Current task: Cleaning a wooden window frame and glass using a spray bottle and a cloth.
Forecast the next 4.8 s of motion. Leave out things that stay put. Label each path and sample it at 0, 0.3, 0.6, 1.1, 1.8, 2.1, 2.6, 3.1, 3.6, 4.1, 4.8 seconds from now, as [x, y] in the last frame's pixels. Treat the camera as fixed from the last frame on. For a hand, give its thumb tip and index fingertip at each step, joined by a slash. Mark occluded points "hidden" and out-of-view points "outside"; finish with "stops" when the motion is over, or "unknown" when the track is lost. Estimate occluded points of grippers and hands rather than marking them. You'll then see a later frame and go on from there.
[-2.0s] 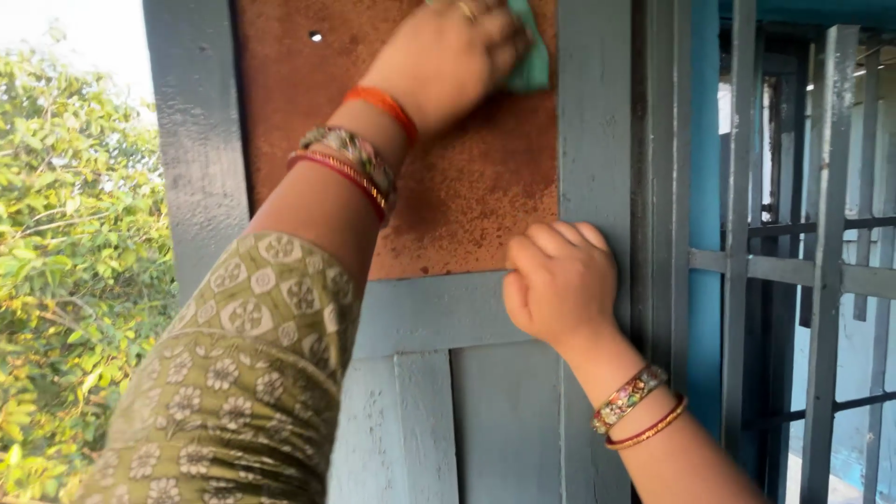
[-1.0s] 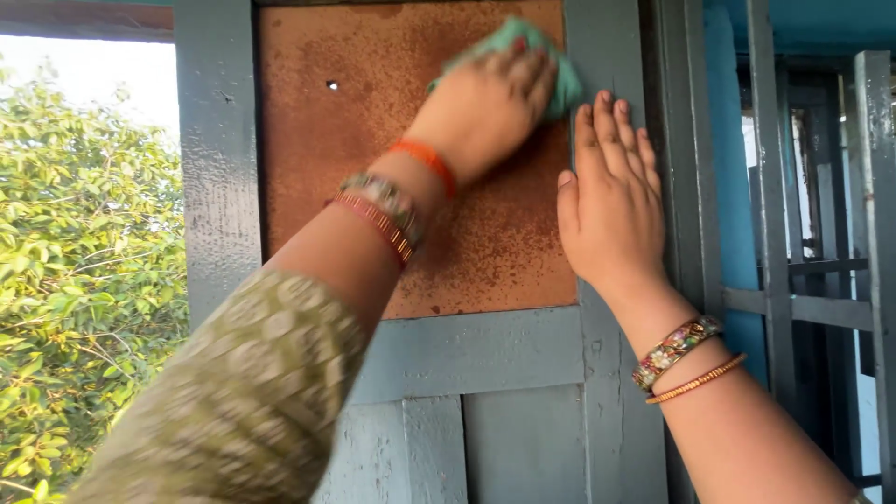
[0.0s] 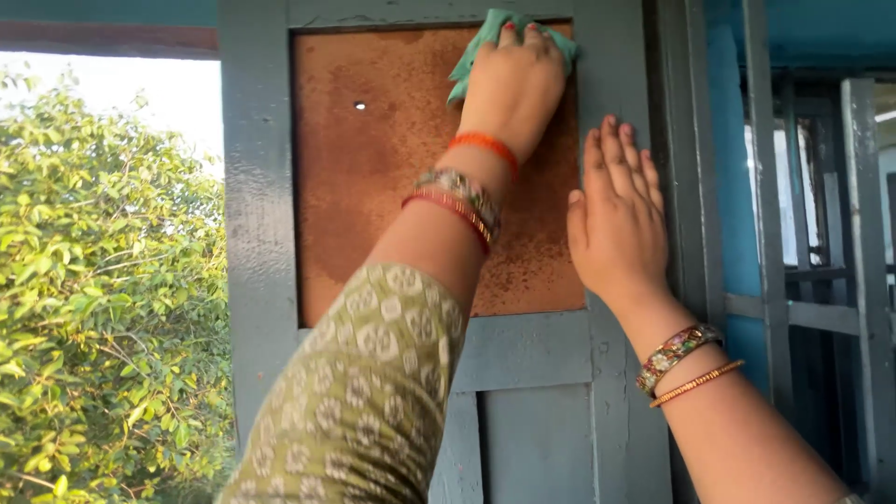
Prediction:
green cleaning cloth: [497, 45] [506, 115] [508, 182] [519, 246] [502, 134] [519, 201] [501, 259] [425, 315] [445, 313] [466, 310] [451, 331]
left hand: [536, 63]/[536, 30] [558, 153]/[558, 106] [559, 224]/[560, 181] [553, 299]/[563, 261] [554, 168]/[562, 130] [560, 249]/[564, 219] [539, 313]/[536, 298] [389, 335]/[400, 317] [558, 318]/[546, 302] [447, 324]/[455, 302] [436, 340]/[426, 321]
right hand: [579, 191]/[596, 130] [577, 197]/[596, 133] [579, 242]/[601, 171] [588, 295]/[609, 225] [600, 318]/[571, 301] [603, 320]/[575, 302] [594, 322]/[572, 312] [585, 322]/[556, 312] [573, 322]/[570, 311] [580, 318]/[554, 318] [460, 345]/[460, 324]

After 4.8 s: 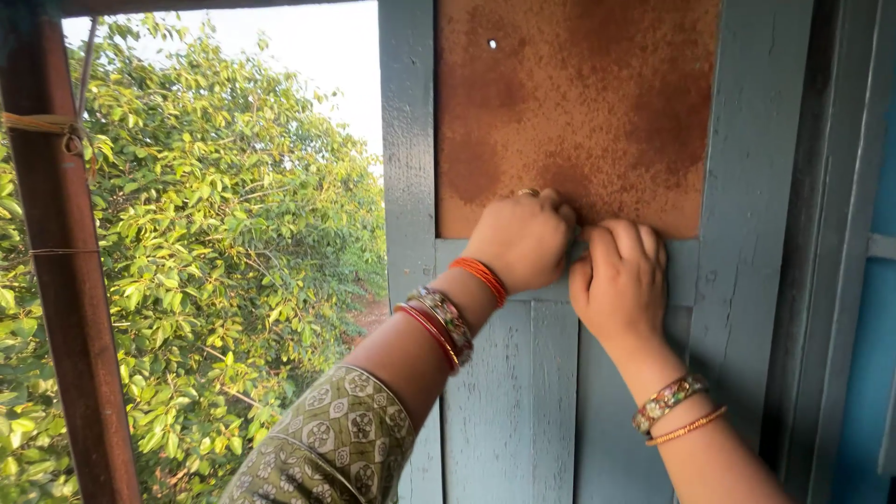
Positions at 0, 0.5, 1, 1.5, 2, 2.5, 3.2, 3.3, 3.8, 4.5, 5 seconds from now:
green cleaning cloth: [577, 244] [502, 236] [581, 247] [593, 234] [574, 65] [522, 96] [582, 29] [530, 42] [595, 35] outside [454, 1]
left hand: [562, 250]/[553, 233] [483, 247]/[487, 221] [563, 249]/[563, 234] [576, 240]/[589, 200] [468, 125]/[464, 74] [424, 154]/[435, 102] [422, 142]/[441, 91] [425, 140]/[441, 88] [418, 146]/[387, 66] [403, 118]/[333, 56] [412, 124]/[346, 63]
right hand: [584, 256]/[587, 238] [600, 259]/[589, 244] [613, 257]/[600, 242] [556, 249]/[590, 169] [599, 109]/[604, 64] [496, 133]/[537, 94] [538, 82]/[549, 33] [486, 117]/[488, 63] [565, 80]/[598, 28] [527, 30]/outside [468, 51]/[463, 6]

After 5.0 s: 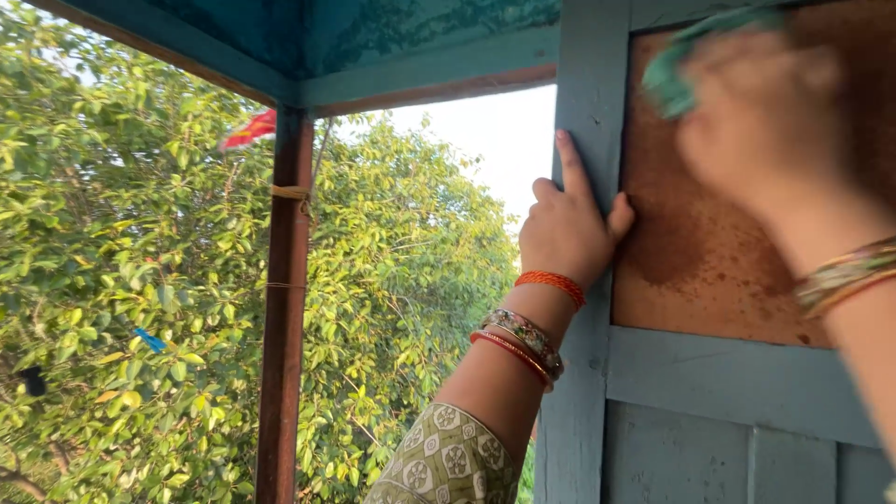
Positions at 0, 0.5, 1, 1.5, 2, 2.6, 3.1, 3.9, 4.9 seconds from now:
green cleaning cloth: [693, 56] [709, 171] outside [680, 354] outside outside outside outside outside
left hand: [625, 200]/[552, 135] [616, 199]/[549, 138] [613, 207]/[594, 142] [767, 237]/[786, 187] outside outside outside outside outside
right hand: [706, 112]/[705, 61] [706, 243]/[696, 177] outside [701, 371]/[708, 357] outside outside outside outside outside

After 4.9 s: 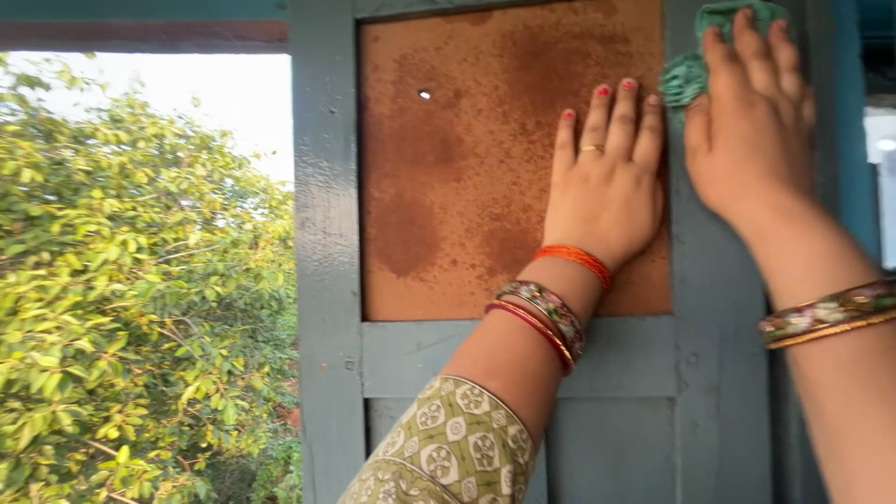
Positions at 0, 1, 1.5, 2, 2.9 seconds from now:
green cleaning cloth: [714, 49] outside outside outside outside
left hand: [647, 160]/[648, 93] [667, 314]/[665, 234] [694, 418]/[671, 332] [659, 444]/[675, 378] [694, 469]/[674, 381]
right hand: [707, 100]/[717, 33] outside outside/[707, 503] outside outside

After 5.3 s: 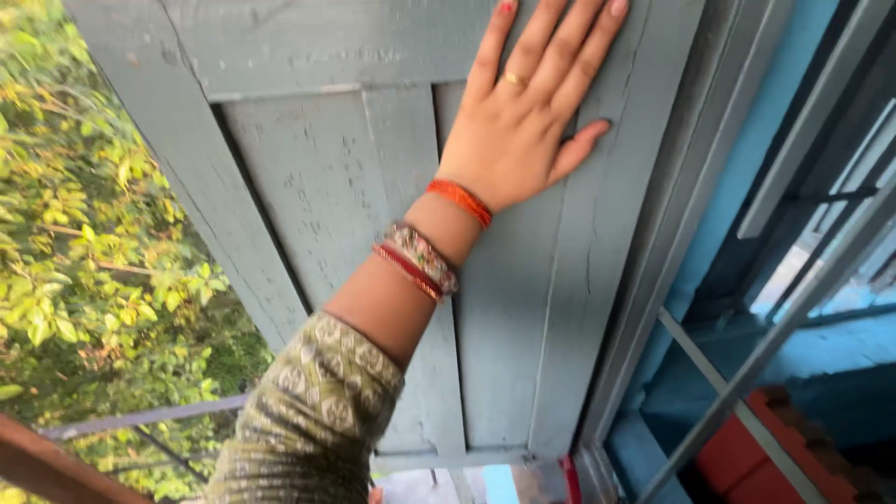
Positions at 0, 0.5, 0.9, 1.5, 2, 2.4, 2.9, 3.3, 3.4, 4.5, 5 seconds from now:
green cleaning cloth: hidden [568, 213] [549, 329] [556, 408] [536, 310] [530, 382] [578, 428] [531, 401] [539, 327] [595, 401] [618, 430]
red spray bottle: [570, 480] [570, 480] [570, 480] [570, 480] [570, 480] [570, 480] [510, 446] [498, 479] [469, 473] outside hidden
left hand: [602, 115]/[605, 7] [592, 118]/outside [572, 170]/[579, 73] [456, 421]/[478, 377] [450, 406]/[390, 360] [530, 496]/[520, 452] outside/[520, 435] outside/[499, 454] outside/[488, 440] outside/[521, 442] [737, 402]/[726, 248]

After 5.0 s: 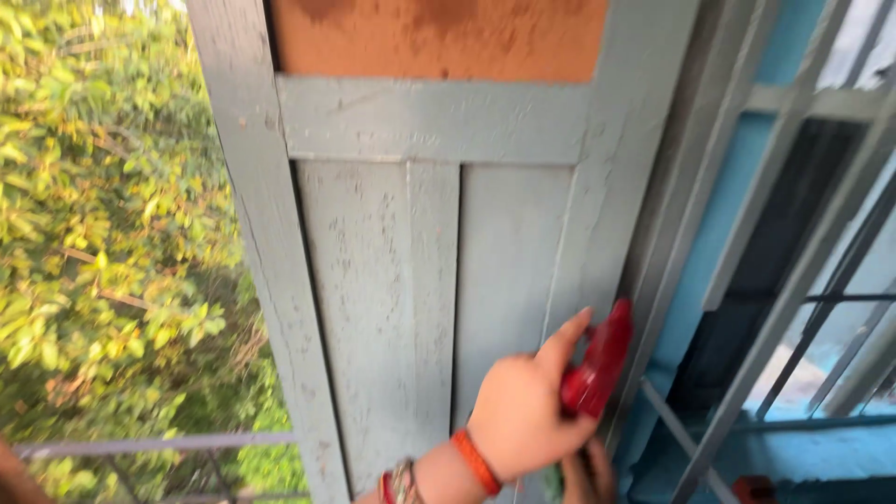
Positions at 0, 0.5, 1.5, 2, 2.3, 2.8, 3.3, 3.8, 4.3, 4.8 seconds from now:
green cleaning cloth: [556, 480] [689, 357] [752, 356] [748, 427] [757, 491] outside [666, 502] [672, 428] [876, 256] [811, 191]
red spray bottle: [591, 381] outside [854, 44] [789, 191] [669, 396] outside outside outside hidden hidden
left hand: [589, 407]/[584, 302] outside outside [848, 63]/outside [726, 299]/[693, 243] outside outside [706, 253]/[705, 235] [741, 44]/outside [725, 49]/outside
right hand: [568, 492]/[574, 472] [693, 362]/[714, 327] [754, 369]/[769, 320] [749, 436]/[756, 395] [779, 497]/[783, 453] outside/[720, 481] outside/[680, 474] [746, 455]/[698, 400] [838, 301]/outside [794, 206]/[835, 166]

